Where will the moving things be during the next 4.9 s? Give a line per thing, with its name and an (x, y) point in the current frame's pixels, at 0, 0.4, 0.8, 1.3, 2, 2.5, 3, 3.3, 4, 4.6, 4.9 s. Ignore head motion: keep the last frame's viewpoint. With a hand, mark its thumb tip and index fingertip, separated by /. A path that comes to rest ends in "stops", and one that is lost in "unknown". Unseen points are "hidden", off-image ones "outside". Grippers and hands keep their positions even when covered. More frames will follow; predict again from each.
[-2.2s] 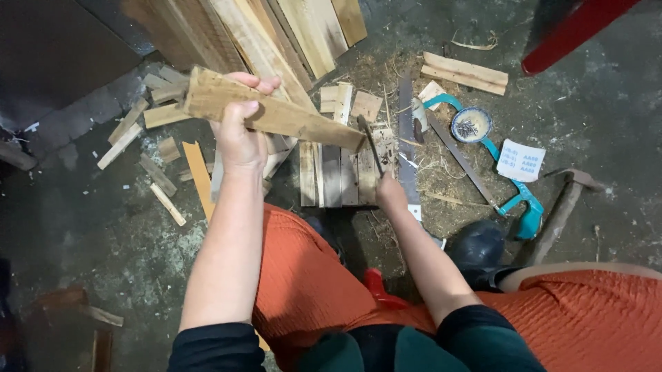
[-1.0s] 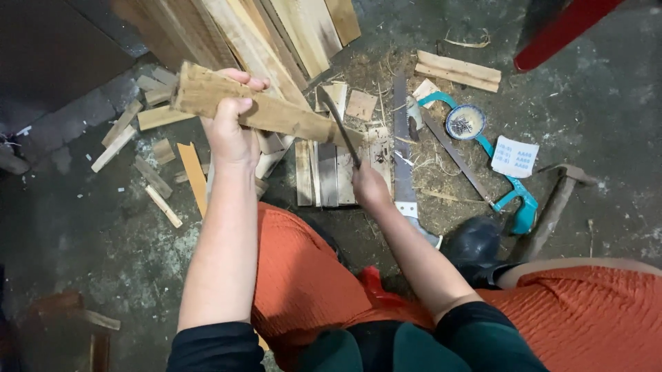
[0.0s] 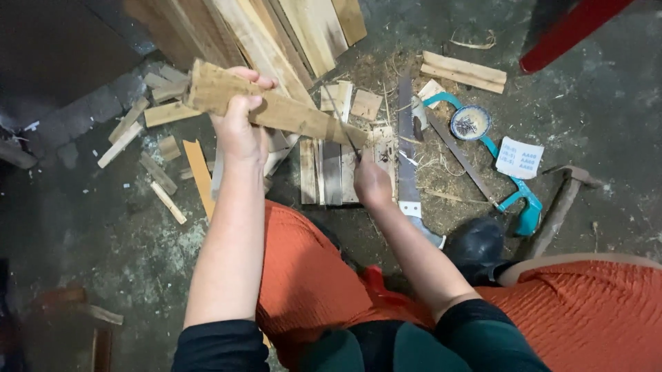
long-handled hooked knife: (359, 157) (359, 165) (363, 163) (382, 170) (362, 157) (378, 173) (371, 167) (371, 169) (364, 162) (389, 181) (373, 170)
right hand: (364, 161)/(360, 172) (361, 172)/(365, 168) (365, 174)/(365, 176) (377, 175)/(378, 179) (365, 173)/(365, 172) (378, 181)/(378, 183) (371, 175)/(377, 166) (370, 173)/(373, 169) (368, 175)/(369, 176) (383, 185)/(387, 180) (375, 177)/(376, 179)

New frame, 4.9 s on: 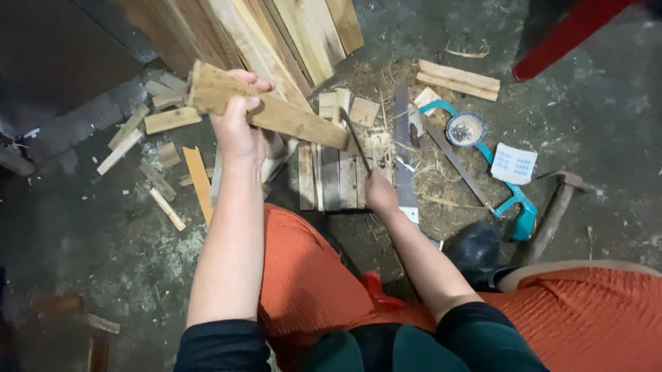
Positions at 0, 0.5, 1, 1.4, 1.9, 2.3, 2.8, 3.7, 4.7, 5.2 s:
long wooden plank: (282, 117) (289, 117) (278, 116) (285, 115) (284, 116) (301, 110) (329, 87) (477, 80) (507, 40) (480, 62)
long-handled hooked knife: (369, 173) (341, 162) (338, 162) (333, 155) (342, 162) (381, 158) (385, 170) (380, 173) (339, 125) (379, 122)
left hand: (254, 102)/(247, 80) (263, 97)/(215, 52) (219, 102)/(211, 54) (240, 101)/(232, 86) (232, 102)/(230, 86) (282, 83)/(260, 77) (340, 90)/(326, 83) (397, 198)/(383, 187) (349, 120)/(340, 114) (400, 114)/(386, 94)
right hand: (371, 180)/(372, 182) (341, 167)/(346, 172) (335, 167)/(338, 164) (326, 169)/(336, 170) (336, 172)/(344, 172) (382, 169)/(383, 167) (382, 183)/(388, 171) (509, 58)/(515, 33) (659, 28)/(656, 6) (537, 16)/(546, 2)

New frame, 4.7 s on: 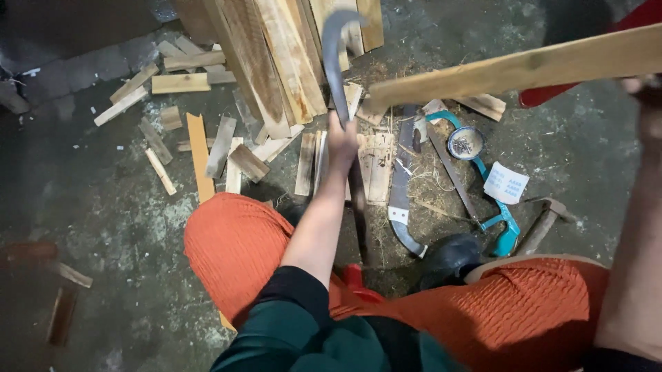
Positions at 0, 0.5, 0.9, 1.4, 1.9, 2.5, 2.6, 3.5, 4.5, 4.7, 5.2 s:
long wooden plank: (512, 71) (484, 88) (474, 96) (461, 103) (464, 100) (459, 104) (459, 101) (467, 94) (459, 103) stops
long-handled hooked knife: (344, 124) (390, 119) (430, 134) (444, 139) (440, 137) (441, 141) (441, 141) (388, 143) (407, 142) (401, 147) (400, 152)
left hand: (355, 120)/(347, 114) (412, 114)/(401, 95) (439, 129)/(435, 131) (442, 154)/(437, 149) (436, 155)/(432, 141) (437, 154)/(437, 140) (438, 154)/(438, 137) (397, 136)/(401, 143) (407, 150)/(401, 153) (400, 157)/(396, 160) (402, 167)/(396, 165)
right hand: (639, 82)/(639, 63) (540, 56)/(549, 47) (549, 47)/(541, 60) (546, 48)/(539, 65) (550, 46)/(540, 65) (540, 54)/(530, 75) (537, 50)/(526, 71) (545, 49)/(518, 52) (522, 63)/(520, 62) stops

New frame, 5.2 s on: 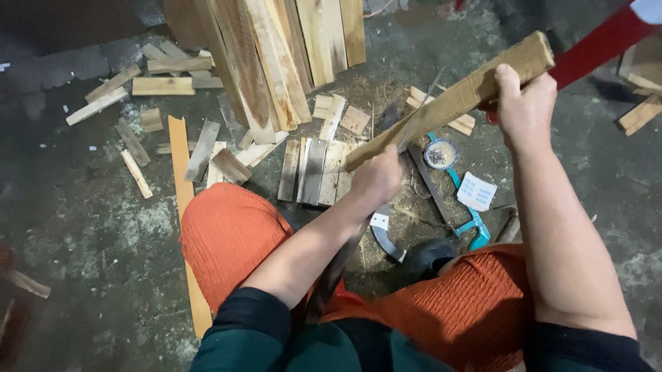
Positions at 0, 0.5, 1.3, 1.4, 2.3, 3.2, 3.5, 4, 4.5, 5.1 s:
long-handled hooked knife: (393, 151) (403, 152) (396, 156) (397, 157) (396, 162) (399, 158) (392, 160) (403, 158) (401, 159) (382, 166)
left hand: (395, 165)/(389, 164) (400, 164)/(397, 164) (397, 173)/(394, 171) (396, 173)/(390, 168) (391, 171)/(393, 181) (393, 168)/(391, 174) (390, 161)/(396, 179) (395, 166)/(394, 156) (395, 173)/(395, 160) (384, 178)/(392, 168)

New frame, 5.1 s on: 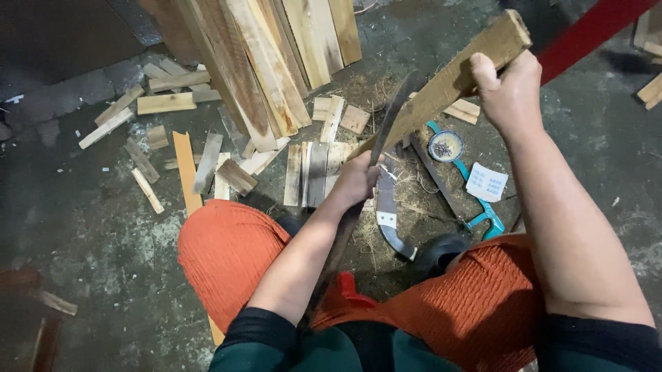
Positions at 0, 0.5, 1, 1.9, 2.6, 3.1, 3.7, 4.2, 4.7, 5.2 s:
long wooden plank: (440, 91) (439, 92) (437, 95) (437, 92) (434, 91) (419, 90) (350, 77) (306, 87) (265, 80) (259, 87)
long-handled hooked knife: (372, 161) (385, 156) (378, 155) (381, 155) (366, 163) (363, 147) (334, 146) (312, 156) (342, 177) (380, 173)
left hand: (376, 172)/(383, 162) (378, 163)/(378, 161) (378, 170)/(377, 165) (378, 167)/(378, 165) (377, 171)/(372, 176) (366, 153)/(379, 140) (374, 83)/(334, 35) (317, 79)/(278, 39) (206, 36)/(198, 26) (129, 49)/(176, 41)
right hand: (482, 62)/(485, 63) (478, 63)/(481, 65) (476, 67)/(480, 68) (482, 61)/(485, 65) (473, 59)/(477, 61) (441, 76)/(441, 68) (359, 139)/(377, 77) (300, 166)/(333, 123) (340, 199)/(346, 189) (371, 192)/(381, 182)

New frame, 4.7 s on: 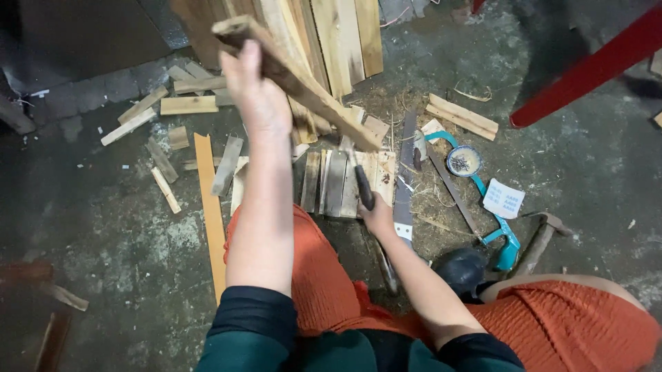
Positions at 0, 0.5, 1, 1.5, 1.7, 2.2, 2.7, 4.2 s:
long wooden plank: (305, 90) (302, 98) (302, 103) (295, 104) (297, 104) (300, 104) (305, 100) (315, 94)
long-handled hooked knife: (363, 186) (402, 184) (384, 173) (362, 193) (356, 199) (359, 198) (366, 194) (362, 192)
left hand: (255, 48)/(247, 37) (188, 58)/(228, 52) (250, 46)/(256, 38) (235, 53)/(248, 41) (241, 51)/(255, 45) (241, 53)/(253, 44) (253, 47)/(249, 33) (266, 54)/(271, 50)
right hand: (360, 207)/(367, 198) (392, 202)/(402, 193) (374, 188)/(379, 177) (357, 207)/(371, 208) (351, 212)/(359, 214) (353, 211)/(362, 214) (359, 206)/(373, 208) (359, 207)/(369, 213)

